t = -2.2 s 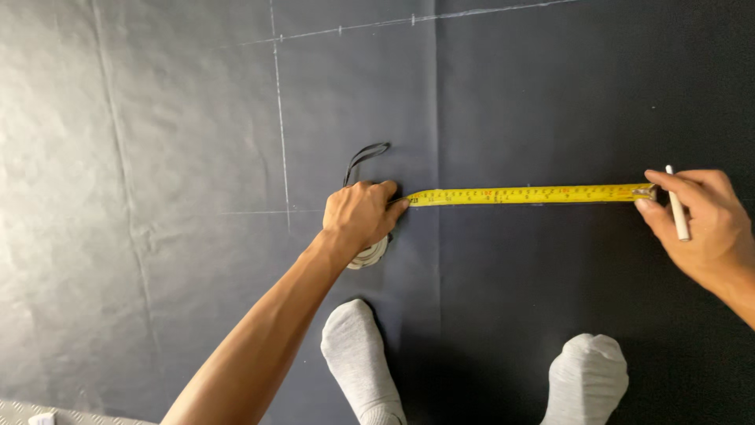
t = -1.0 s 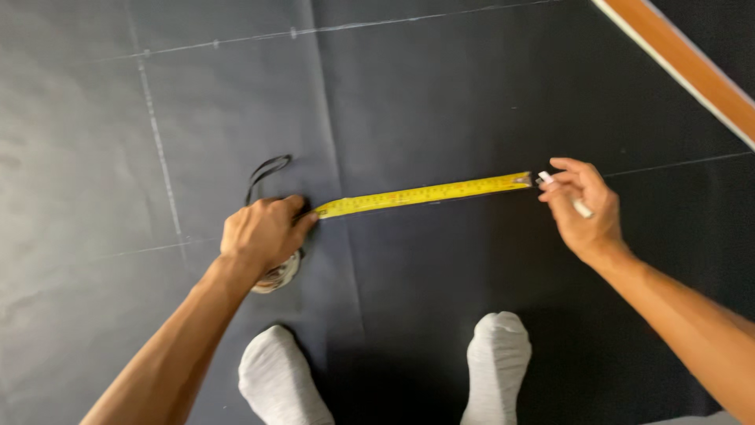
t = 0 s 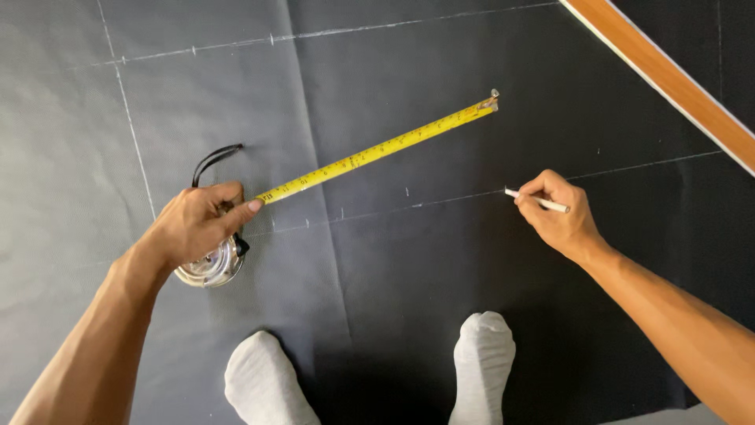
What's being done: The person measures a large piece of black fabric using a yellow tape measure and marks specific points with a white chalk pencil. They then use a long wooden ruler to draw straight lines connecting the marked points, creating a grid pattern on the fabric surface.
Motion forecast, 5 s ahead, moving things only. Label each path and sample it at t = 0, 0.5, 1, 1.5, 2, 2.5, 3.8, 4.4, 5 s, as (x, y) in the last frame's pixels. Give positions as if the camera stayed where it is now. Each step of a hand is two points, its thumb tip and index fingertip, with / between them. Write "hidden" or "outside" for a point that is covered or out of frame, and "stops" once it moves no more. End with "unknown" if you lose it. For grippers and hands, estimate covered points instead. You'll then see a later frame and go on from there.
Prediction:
tape measure with yellow blade: (210, 263) (209, 266) (185, 216) (150, 79) (188, 45) (205, 70) (200, 63) (198, 65) (160, 157)
white chalk pencil: (538, 201) (547, 191) (660, 83) (523, 18) outside outside (524, 28) (523, 25) (752, 117)
long wooden ruler: (655, 71) (655, 71) (655, 71) (655, 71) (655, 71) (655, 71) (655, 71) (655, 71) outside
left hand: (254, 209)/(229, 233) (257, 207)/(231, 230) (248, 156)/(218, 176) (234, 32)/(213, 43) (261, 19)/(225, 34) (265, 27)/(255, 38) (259, 31)/(234, 50) (254, 30)/(226, 51) (212, 100)/(166, 49)
right hand: (519, 200)/(523, 201) (529, 185)/(528, 181) (635, 76)/(632, 71) (501, 31)/outside outside outside (509, 19)/(512, 20) (511, 13)/(513, 12) (711, 116)/outside

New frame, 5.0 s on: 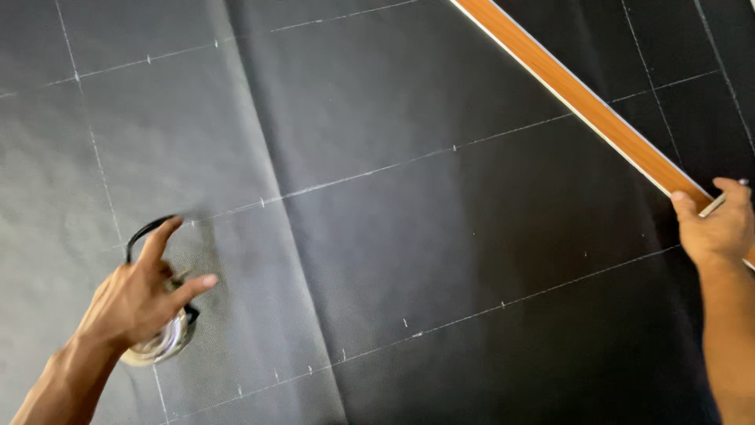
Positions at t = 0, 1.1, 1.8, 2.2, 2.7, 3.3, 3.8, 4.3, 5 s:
tape measure with yellow blade: (160, 339) (122, 351) stops
white chalk pencil: (720, 201) (491, 286) (509, 340) (507, 342) (321, 375) (311, 391) (314, 379) (328, 367) (330, 363)
long wooden ruler: (543, 66) (461, 107) (470, 145) (446, 131) (211, 166) (219, 201) (201, 210) (205, 221) (189, 189)
left hand: (208, 270)/(167, 223) (427, 232)/(417, 186) (464, 190)/(437, 142) (453, 190)/(424, 142) (269, 224)/(243, 187) (290, 258)/(256, 190) (286, 242)/(253, 179) (283, 231)/(247, 169) (284, 229)/(249, 167)
right hand: (680, 201)/(722, 186) (468, 289)/(486, 270) (486, 383)/(504, 349) (488, 384)/(504, 351) outside/(316, 386) (299, 414)/(301, 393) (307, 401)/(304, 390) (313, 387)/(318, 383) (314, 386)/(320, 378)

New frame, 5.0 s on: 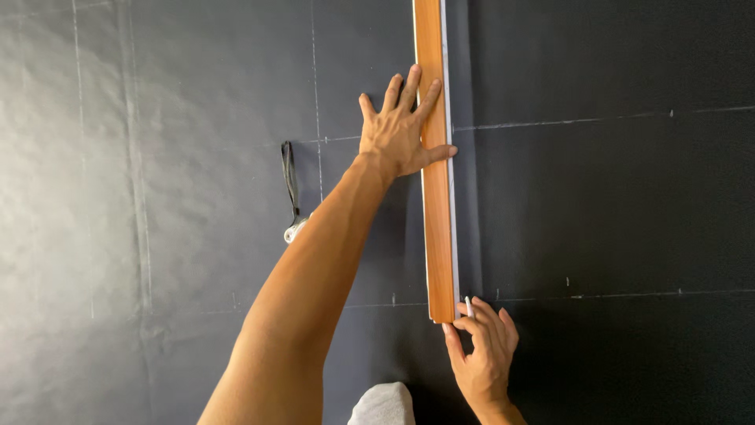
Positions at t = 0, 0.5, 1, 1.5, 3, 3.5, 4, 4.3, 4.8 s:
white chalk pencil: (470, 308) (468, 309) (467, 308) (467, 307) (492, 304) (472, 321) (461, 140) (462, 251) (484, 157)
long wooden ruler: (431, 65) (430, 47) (432, 54) (429, 44) (436, 96) (436, 83) (432, 64) (429, 52) (430, 48)
left hand: (456, 156)/(437, 81) (461, 156)/(438, 83) (458, 169)/(436, 87) (457, 170)/(437, 84) (455, 169)/(435, 83) (456, 170)/(435, 83) (450, 181)/(434, 85) stops
right hand: (445, 326)/(459, 319) (437, 330)/(459, 318) (438, 330)/(456, 321) (438, 327)/(456, 318) (483, 330)/(479, 307) (466, 324)/(471, 320) (459, 140)/(464, 143) (467, 259)/(470, 263) (487, 170)/(492, 154)

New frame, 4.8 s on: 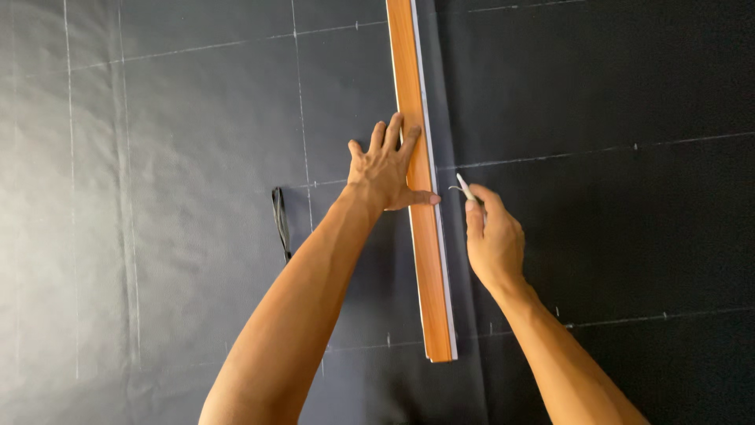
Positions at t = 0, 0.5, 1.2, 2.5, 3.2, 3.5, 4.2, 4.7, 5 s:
white chalk pencil: (467, 191) (454, 186) (425, 27) (470, 58) (471, 58) (469, 58) (420, 1) outside outside
long wooden ruler: (409, 94) (413, 104) (411, 101) outside outside outside outside outside outside
left hand: (439, 210)/(414, 130) (421, 92)/(413, 56) (416, 84)/(410, 47) outside outside outside outside outside outside
right hand: (471, 203)/(474, 188) (459, 203)/(460, 183) (426, 39)/(425, 26) (468, 65)/(474, 56) (468, 61)/(474, 54) (469, 66)/(475, 54) (419, 7)/outside outside outside

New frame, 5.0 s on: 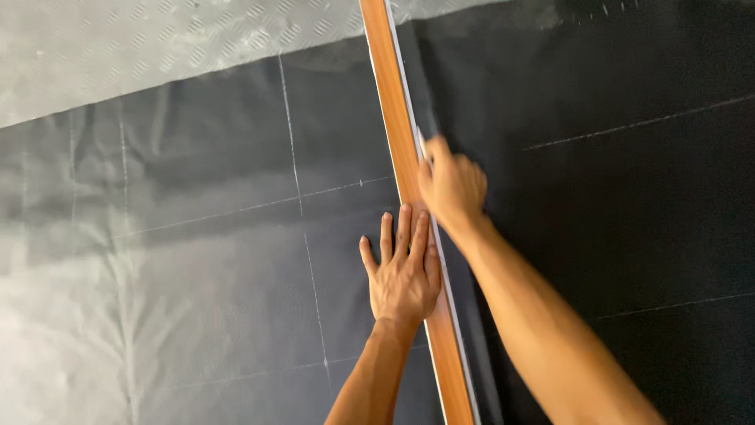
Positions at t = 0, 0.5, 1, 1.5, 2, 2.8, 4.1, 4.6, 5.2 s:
white chalk pencil: (423, 149) (435, 143) (436, 145) (434, 147) (423, 133) (454, 217) (543, 218) outside outside
long wooden ruler: (422, 248) (418, 243) (419, 213) (420, 209) (419, 212) (419, 208) (340, 207) (308, 352) (365, 416)
left hand: (431, 248)/(422, 213) (431, 247)/(421, 211) (405, 108)/(394, 73) (411, 112)/(393, 75) (407, 113)/(392, 78) (407, 112)/(392, 78) (383, 287)/(353, 250) outside outside
right hand: (424, 161)/(431, 154) (434, 153)/(441, 133) (431, 155)/(439, 136) (428, 154)/(432, 139) (421, 138)/(425, 129) (468, 247)/(465, 235) (543, 231)/(553, 220) outside outside

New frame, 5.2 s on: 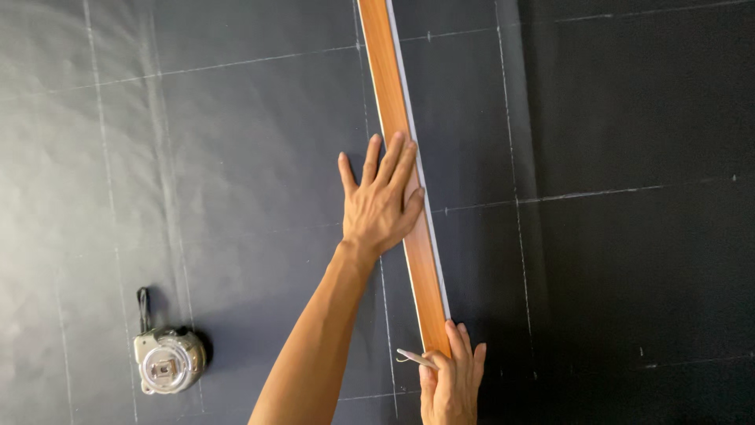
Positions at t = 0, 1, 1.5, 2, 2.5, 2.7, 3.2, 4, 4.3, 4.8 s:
white chalk pencil: (416, 358) (420, 361) (419, 363) (419, 365) (455, 345) (482, 234) (457, 248) (431, 88) (428, 65) (462, 289)
long wooden ruler: (393, 106) (412, 114) stops
left hand: (422, 192)/(410, 142) (439, 185)/(428, 137) (439, 185)/(426, 136) (442, 186)/(427, 137) (441, 184)/(428, 134) (439, 185)/(427, 136) (436, 179)/(423, 133) stops
right hand: (425, 363)/(429, 356) (428, 365)/(432, 359) (426, 367)/(431, 360) (427, 370)/(432, 361) (454, 347)/(454, 335) (478, 245)/(485, 236) (456, 252)/(459, 233) (430, 100)/(434, 87) (426, 79)/(432, 68) (467, 299)/(462, 276)

